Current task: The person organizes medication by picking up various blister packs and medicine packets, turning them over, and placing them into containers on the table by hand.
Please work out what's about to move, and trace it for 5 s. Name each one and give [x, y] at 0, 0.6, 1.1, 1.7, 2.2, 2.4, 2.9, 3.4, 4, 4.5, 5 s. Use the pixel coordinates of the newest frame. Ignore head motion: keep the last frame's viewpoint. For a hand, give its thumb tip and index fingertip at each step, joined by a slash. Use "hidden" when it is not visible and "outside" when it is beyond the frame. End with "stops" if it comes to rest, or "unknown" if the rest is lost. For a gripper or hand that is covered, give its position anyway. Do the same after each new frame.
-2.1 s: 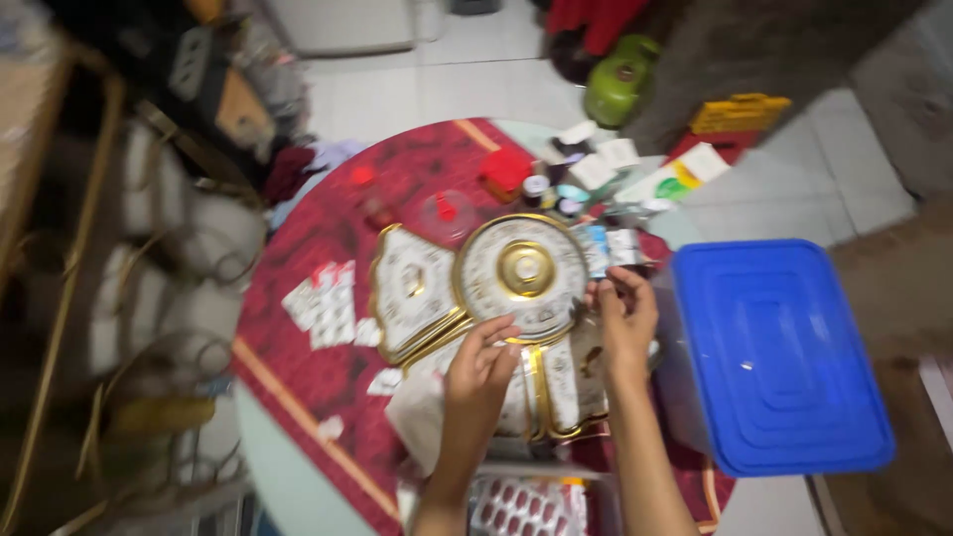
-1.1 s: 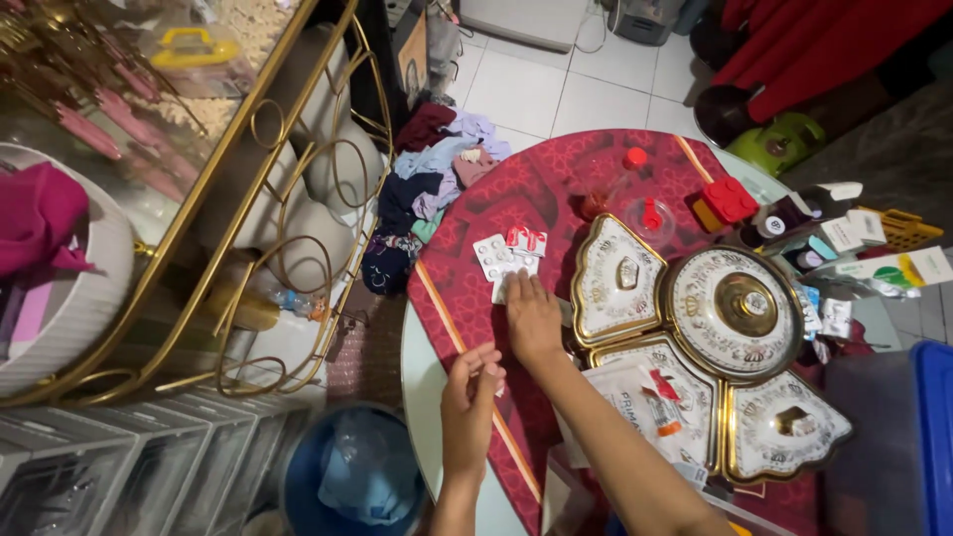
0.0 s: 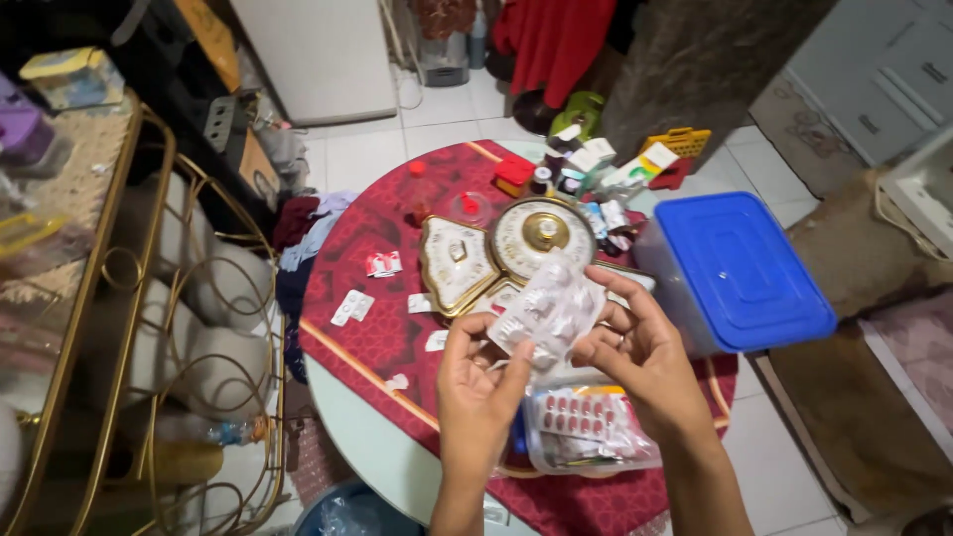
large silver six-tablet foil pack: [548, 311] [670, 331] [678, 343] [698, 349] [697, 352] [695, 352] [691, 330] [665, 344] [621, 255] [624, 182] [612, 184]
left hand: [527, 349]/[507, 323] [636, 364]/[643, 357] [647, 377]/[648, 377] [659, 386]/[656, 386] [659, 388]/[658, 386] [657, 386]/[657, 382] [653, 375]/[643, 354] [612, 365]/[632, 352] [600, 289]/[584, 266] [580, 285]/[569, 269] [552, 290]/[545, 270]
right hand: [582, 342]/[593, 276] [706, 351]/[720, 294] [721, 355]/[725, 318] [742, 364]/[743, 331] [752, 360]/[746, 333] [749, 359]/[743, 333] [725, 351]/[750, 321] [701, 347]/[714, 342] [641, 267]/[641, 262] [611, 202]/[614, 194] [601, 205]/[607, 197]

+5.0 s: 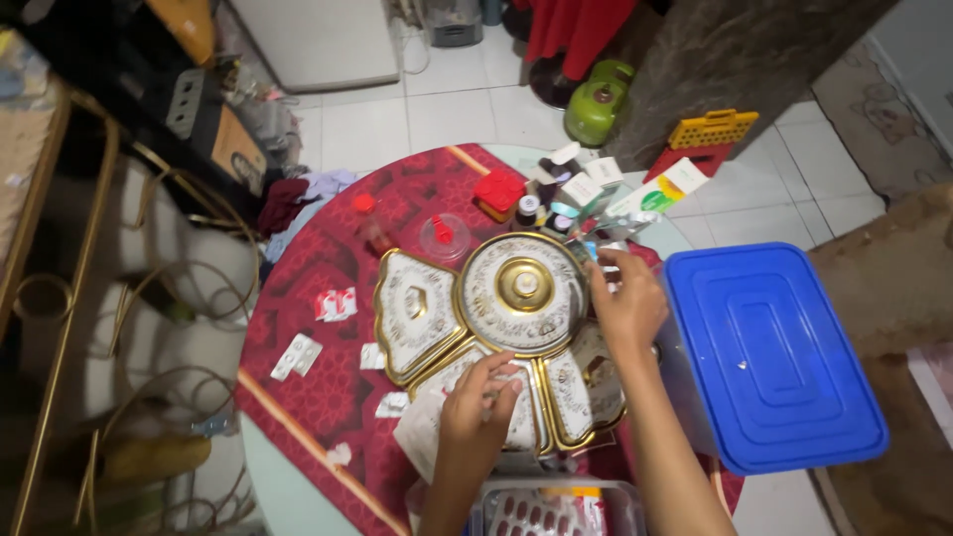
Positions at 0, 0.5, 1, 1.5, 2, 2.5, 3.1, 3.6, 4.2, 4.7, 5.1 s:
small silver blister pack with green and pink print: [296, 356] [296, 356] [287, 358] [296, 393] [416, 513] outside outside outside outside outside outside
left hand: [511, 385]/[507, 354] [348, 402]/[339, 378] [291, 451]/[289, 428] [265, 455]/[264, 429] outside/[378, 511] outside outside outside outside outside outside
right hand: [590, 264]/[600, 253] [360, 361]/[360, 344] [319, 368]/[290, 345] [314, 392]/[314, 387] [459, 523]/[450, 479] outside outside outside outside outside outside

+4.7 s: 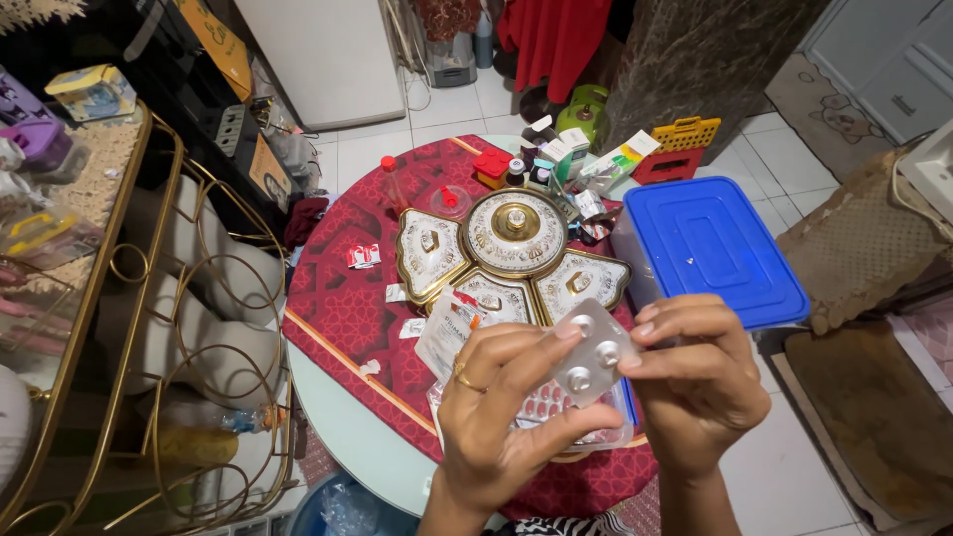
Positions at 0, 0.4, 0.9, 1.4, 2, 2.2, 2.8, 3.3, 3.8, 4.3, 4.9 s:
small silver blister pack with green and pink print: [587, 353] [580, 361] [601, 371] [595, 368] [591, 368] [590, 369] [587, 372] [584, 371] [550, 332] [552, 324] [560, 393]
left hand: [621, 421]/[568, 337] [627, 435]/[566, 351] [641, 451]/[588, 369] [635, 451]/[580, 362] [630, 455]/[575, 369] [628, 455]/[573, 369] [627, 459]/[574, 369] [608, 439]/[558, 338] [520, 339]/[536, 375] [526, 328]/[539, 363] [539, 390]/[544, 369]
right hand: [609, 353]/[635, 356] [606, 349]/[632, 350] [635, 330]/[655, 337] [630, 323]/[648, 332] [629, 327]/[646, 336] [626, 327]/[644, 337] [620, 328]/[640, 338] [622, 343]/[632, 330] [609, 340]/[615, 295] [602, 331]/[607, 296] [592, 391]/[589, 378]

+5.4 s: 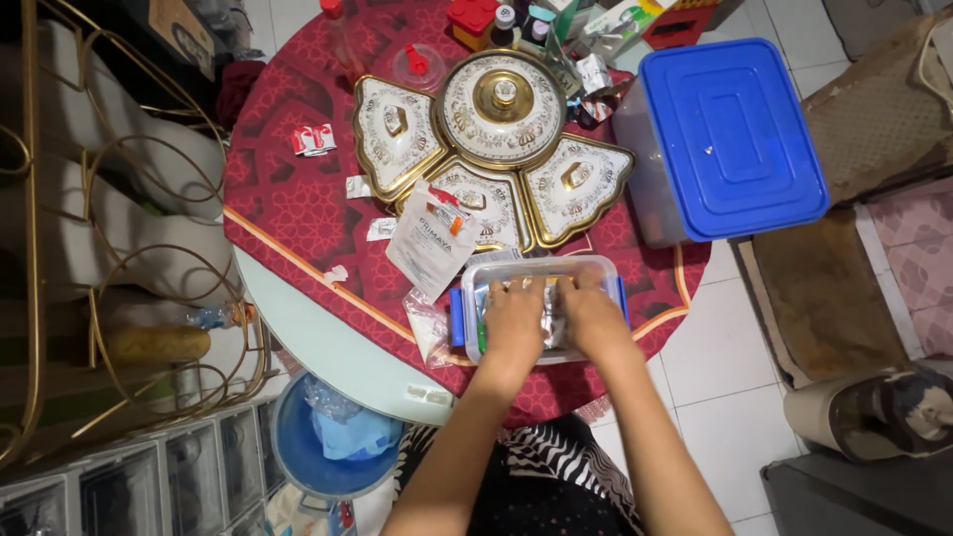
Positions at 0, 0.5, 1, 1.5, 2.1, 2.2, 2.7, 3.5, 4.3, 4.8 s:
small silver blister pack with green and pink print: [549, 310] hidden hidden hidden [550, 282] stops
red and silver foil medicine strip: [313, 138] [313, 138] [313, 138] [313, 138] [319, 159] [320, 163] [326, 185] [502, 165] [601, 203] [606, 202]
left hand: [540, 333]/[539, 278] [542, 320]/[540, 282] [391, 259]/[381, 237] [319, 225]/[306, 206] [300, 202]/[287, 182] [300, 204]/[288, 185] [334, 199]/[291, 167] [474, 190]/[467, 143] [576, 265]/[558, 188] [537, 258]/[512, 196]
right hand: [573, 321]/[563, 290] [574, 326]/[569, 291] [418, 272]/[410, 249] [329, 189]/[321, 156] [323, 179]/[309, 144] [326, 182]/[313, 152] [333, 178]/[315, 158] [565, 181]/[571, 125] [646, 207]/[671, 162] [682, 206]/[711, 163]

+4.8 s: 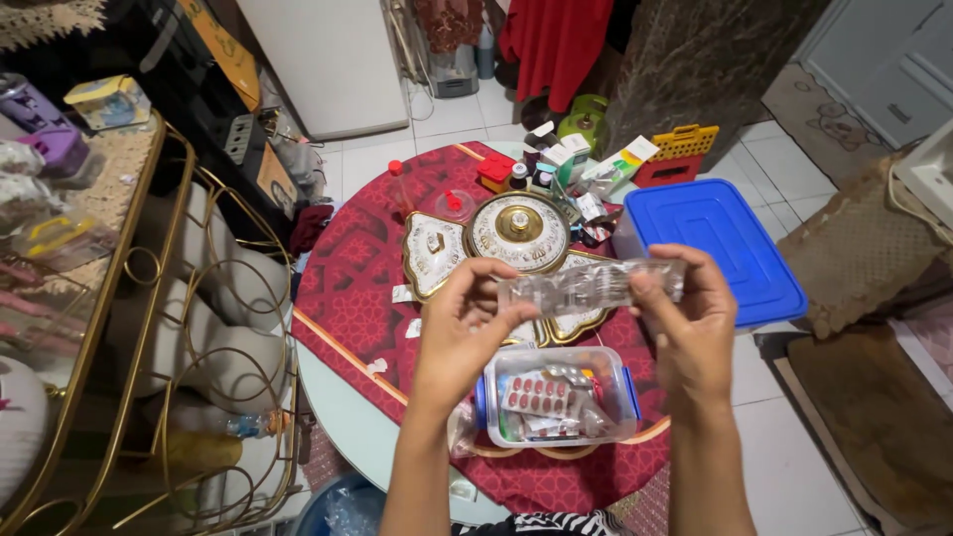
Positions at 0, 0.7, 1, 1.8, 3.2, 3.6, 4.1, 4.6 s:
red and silver foil medicine strip: [590, 286] [572, 301] [585, 314] [604, 288] [599, 269] [522, 282] [545, 283] [597, 238]
left hand: [536, 318]/[516, 276] [540, 346]/[506, 269] [551, 354]/[512, 283] [583, 351]/[510, 316] [595, 353]/[528, 284] [542, 295]/[497, 245] [549, 262]/[539, 256] [566, 253]/[552, 236]
right hand: [638, 280]/[653, 252] [616, 330]/[644, 268] [629, 339]/[661, 281] [648, 319]/[647, 264] [607, 276]/[611, 246] [557, 298]/[545, 257] [570, 276]/[570, 257] [613, 216]/[612, 209]

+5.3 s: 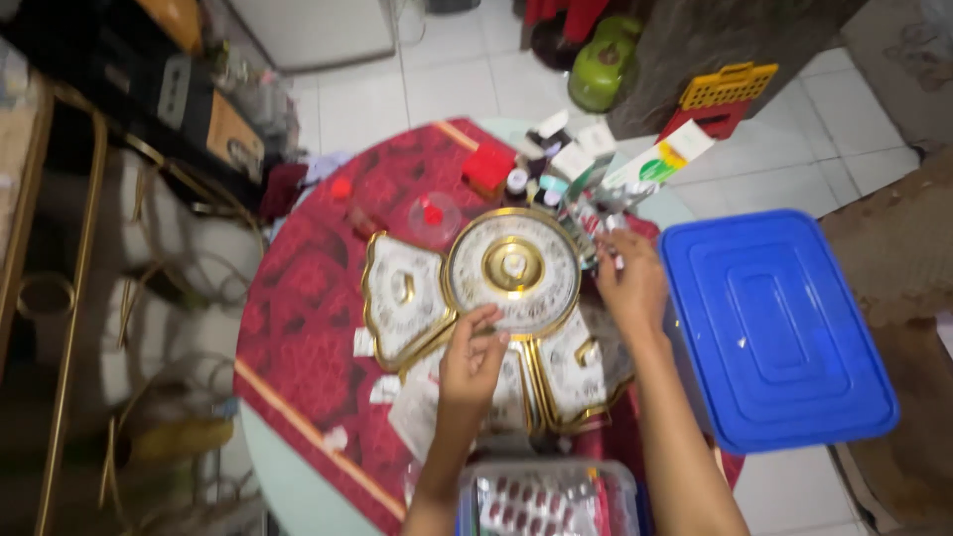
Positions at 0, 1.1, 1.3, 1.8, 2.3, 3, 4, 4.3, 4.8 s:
small blue and silver medicine packet: [384, 390] [382, 383] [381, 384] [386, 385] [355, 366] [503, 460] [522, 527] [520, 520] outside
small white and silver medicine packet: [363, 342] [363, 342] [363, 342] [362, 345] [301, 380] [446, 497] outside outside outside
left hand: [505, 336]/[493, 307] [320, 416]/[318, 394] [350, 397]/[350, 376] [370, 380]/[367, 355] [308, 399]/[308, 385] [471, 496]/[464, 482] outside outside outside
right hand: [603, 253]/[600, 234] [394, 403]/[396, 398] [399, 408]/[400, 398] [394, 411]/[398, 398] [361, 397]/[359, 373] [517, 502]/[531, 448] outside/[551, 522] outside outside

